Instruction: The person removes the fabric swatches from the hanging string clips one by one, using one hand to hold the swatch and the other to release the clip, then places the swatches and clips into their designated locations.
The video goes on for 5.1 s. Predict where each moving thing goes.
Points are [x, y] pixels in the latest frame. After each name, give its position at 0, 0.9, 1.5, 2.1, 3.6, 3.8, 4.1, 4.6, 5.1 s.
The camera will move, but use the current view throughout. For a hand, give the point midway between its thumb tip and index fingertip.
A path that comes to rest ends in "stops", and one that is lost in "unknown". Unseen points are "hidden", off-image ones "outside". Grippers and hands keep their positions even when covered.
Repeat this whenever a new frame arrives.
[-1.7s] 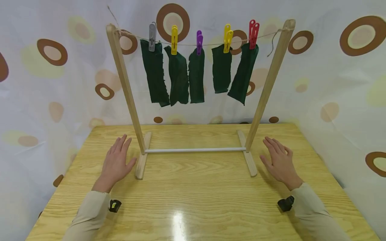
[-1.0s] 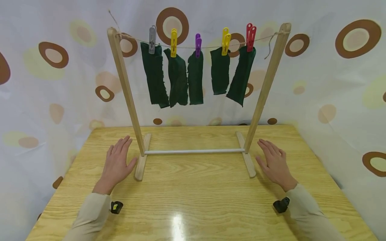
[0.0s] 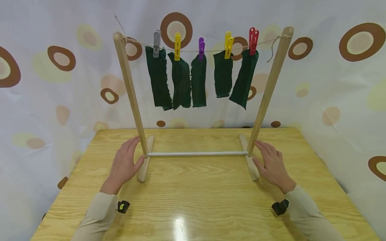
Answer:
left hand: [149, 146] [151, 145] [155, 142] [157, 142] [164, 137] [167, 135] [168, 131] [167, 123] [166, 115]
right hand: [255, 149] [251, 147] [248, 146] [237, 142] [208, 129] [206, 127] [204, 123] [195, 120] [190, 114]

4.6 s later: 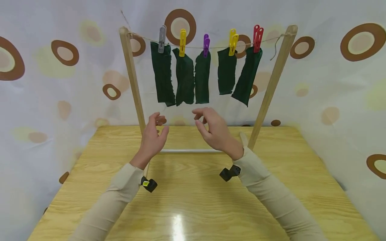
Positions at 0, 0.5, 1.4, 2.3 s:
left hand: [170, 120] [169, 111] [172, 98] [169, 99]
right hand: [198, 117] [193, 111] [188, 97] [178, 60]

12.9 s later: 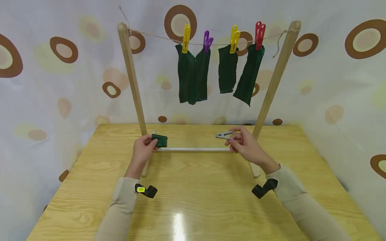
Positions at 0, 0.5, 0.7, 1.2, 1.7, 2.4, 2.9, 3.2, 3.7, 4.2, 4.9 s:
dark green fabric swatch: [159, 141] [158, 152] [157, 154] [154, 158] stops
gray clothespin: [225, 135] [234, 147] [237, 150] [237, 158] [239, 161] stops
left hand: [163, 138] [163, 152] [162, 158] [156, 167] [155, 173] [151, 168] [153, 161] [156, 155] [158, 148] [164, 141] [170, 128]
right hand: [233, 135] [241, 147] [243, 150] [244, 157] [245, 159] [247, 160] [244, 158] [242, 155] [238, 148] [233, 140] [230, 129]

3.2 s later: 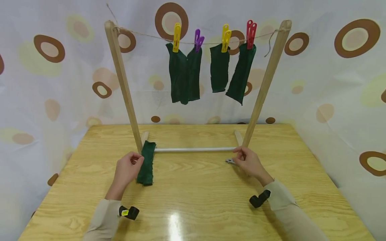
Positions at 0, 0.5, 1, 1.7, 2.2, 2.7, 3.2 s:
left hand: [149, 156] [151, 149] [157, 142] [163, 128] [166, 121] [169, 117] [171, 107]
right hand: [236, 154] [231, 147] [226, 139] [223, 129] [217, 106] [202, 87] [190, 60]

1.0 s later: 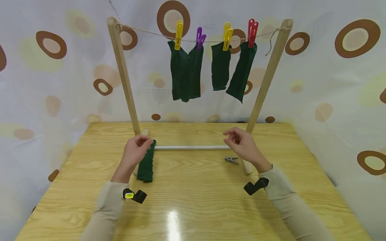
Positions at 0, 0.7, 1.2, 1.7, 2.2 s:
left hand: [158, 140] [163, 126] [167, 118] [170, 114] [172, 105]
right hand: [226, 137] [224, 127] [218, 104] [203, 85] [191, 58]

